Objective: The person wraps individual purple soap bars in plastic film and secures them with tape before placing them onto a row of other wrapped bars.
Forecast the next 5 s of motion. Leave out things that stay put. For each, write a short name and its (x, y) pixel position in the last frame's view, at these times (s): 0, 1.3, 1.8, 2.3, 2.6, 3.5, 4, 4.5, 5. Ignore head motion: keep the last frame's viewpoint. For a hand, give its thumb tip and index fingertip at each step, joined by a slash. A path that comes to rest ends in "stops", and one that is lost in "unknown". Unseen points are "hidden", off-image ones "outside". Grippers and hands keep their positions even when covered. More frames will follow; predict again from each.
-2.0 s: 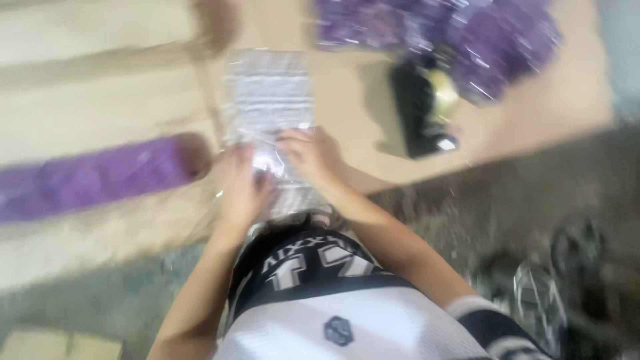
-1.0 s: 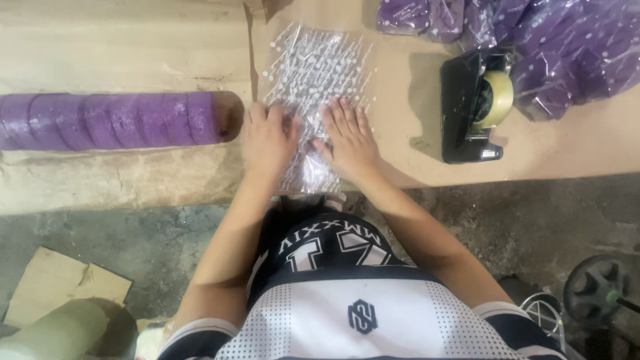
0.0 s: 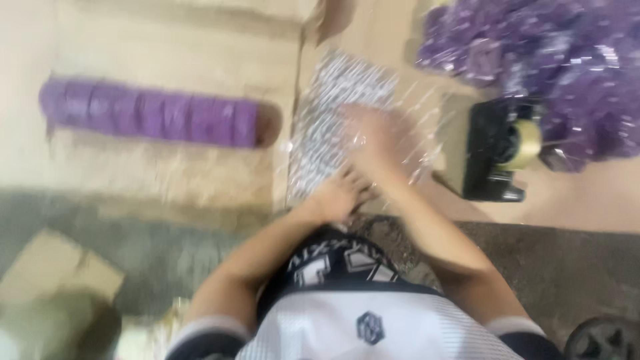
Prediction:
purple soap bar: (245, 124) (371, 144) (358, 158) (363, 159) (375, 165) (368, 166) (373, 174) (373, 170) (374, 166)
clear printed plastic film sheet: (402, 150) (371, 143) (363, 152) (367, 139) (367, 140) (369, 164) (380, 175) (377, 170) (373, 165)
piece of clear tape: hidden hidden hidden hidden hidden hidden (453, 163) (424, 191) (382, 166)
left hand: (362, 219)/(382, 187) (339, 211)/(366, 202) (354, 203)/(356, 198) (353, 143)/(343, 140) (360, 171)/(367, 150) (363, 185)/(364, 152) (352, 190)/(354, 177) (358, 187)/(365, 171) (360, 190)/(370, 171)
right hand: (346, 121)/(348, 97) (357, 167)/(384, 113) (371, 197)/(377, 185) (385, 150)/(389, 151) (386, 149)/(397, 133) (379, 173)/(367, 162) (461, 163)/(459, 159) (439, 191)/(433, 199) (372, 179)/(391, 157)

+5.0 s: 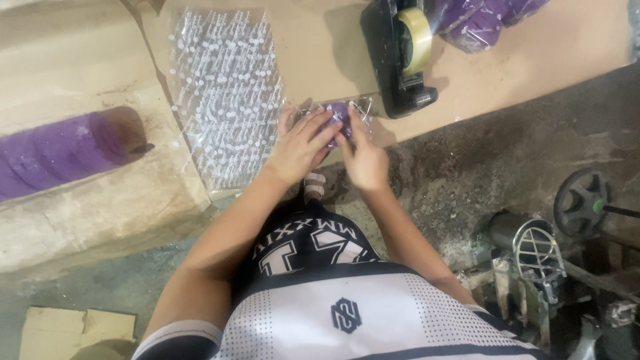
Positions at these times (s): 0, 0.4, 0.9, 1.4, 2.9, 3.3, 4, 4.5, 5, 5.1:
purple soap bar: (337, 123) (336, 127) (309, 137) (321, 117) (309, 132) (320, 125) (323, 121) (324, 120) (315, 130) (321, 127)
clear printed plastic film sheet: (335, 122) (338, 126) (309, 136) (321, 117) (309, 130) (320, 125) (323, 121) (324, 119) (318, 128) (322, 127)
piece of clear tape: hidden hidden hidden hidden hidden (425, 74) (356, 134) (330, 118) hidden hidden
left hand: (329, 152)/(333, 130) (327, 127)/(320, 107) (314, 139)/(303, 105) (314, 133)/(297, 116) (299, 125)/(300, 111) (307, 142)/(313, 128) (307, 138)/(318, 124) (306, 144)/(324, 121) (305, 138)/(304, 109) (311, 142)/(301, 101)
right hand: (339, 138)/(352, 107) (349, 135)/(372, 107) (326, 137)/(309, 99) (334, 131)/(344, 103) (318, 130)/(313, 120) (437, 64)/(441, 61) (371, 129)/(361, 131) (329, 133)/(345, 95) (322, 130)/(323, 84) (319, 137)/(312, 87)

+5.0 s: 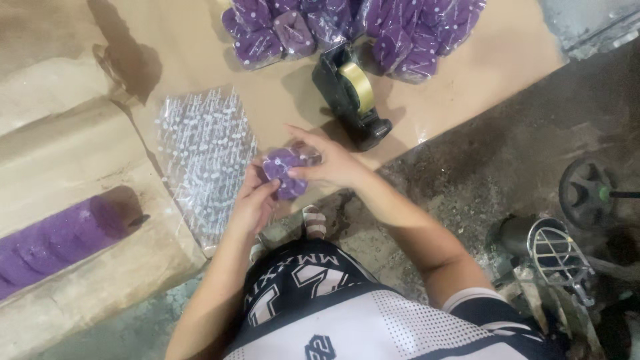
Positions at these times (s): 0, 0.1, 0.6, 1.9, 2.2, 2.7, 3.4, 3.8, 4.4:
clear printed plastic film sheet: (287, 170) (290, 168) (278, 173) (275, 164) (277, 167) (280, 163) (280, 168) (279, 172) hidden
piece of clear tape: hidden hidden hidden hidden (381, 102) (393, 140) (285, 165) hidden hidden
left hand: (277, 181)/(274, 155) (283, 184)/(268, 149) (276, 186)/(266, 165) (263, 166)/(265, 158) (271, 181)/(270, 169) (272, 176)/(271, 170) (272, 181)/(269, 166) (266, 184)/(260, 157) (247, 201)/(231, 174)
right hand: (290, 171)/(284, 131) (289, 178)/(275, 136) (305, 183)/(287, 171) (282, 179)/(272, 169) (388, 101)/(393, 96) (394, 132)/(392, 142) (285, 176)/(284, 146) (286, 171)/(285, 144) (293, 111)/(292, 115)

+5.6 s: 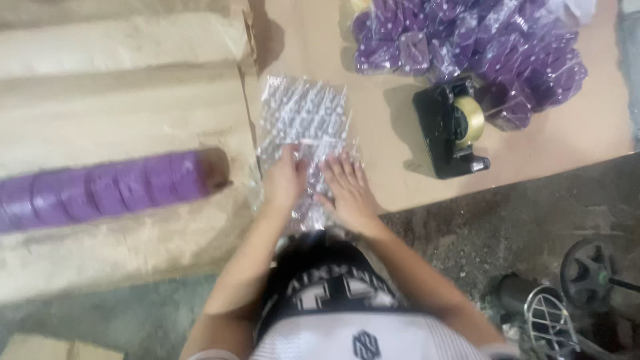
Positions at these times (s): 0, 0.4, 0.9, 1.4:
purple soap bar: (188, 175) (188, 175) (188, 175) (261, 158)
clear printed plastic film sheet: (308, 150) (333, 148) (404, 132) (396, 155)
left hand: (304, 158)/(295, 141) (309, 158)/(303, 139) (375, 175)/(374, 146) (386, 182)/(388, 153)
right hand: (317, 194)/(324, 160) (341, 173)/(342, 139) (383, 145)/(386, 111) (264, 185)/(248, 129)

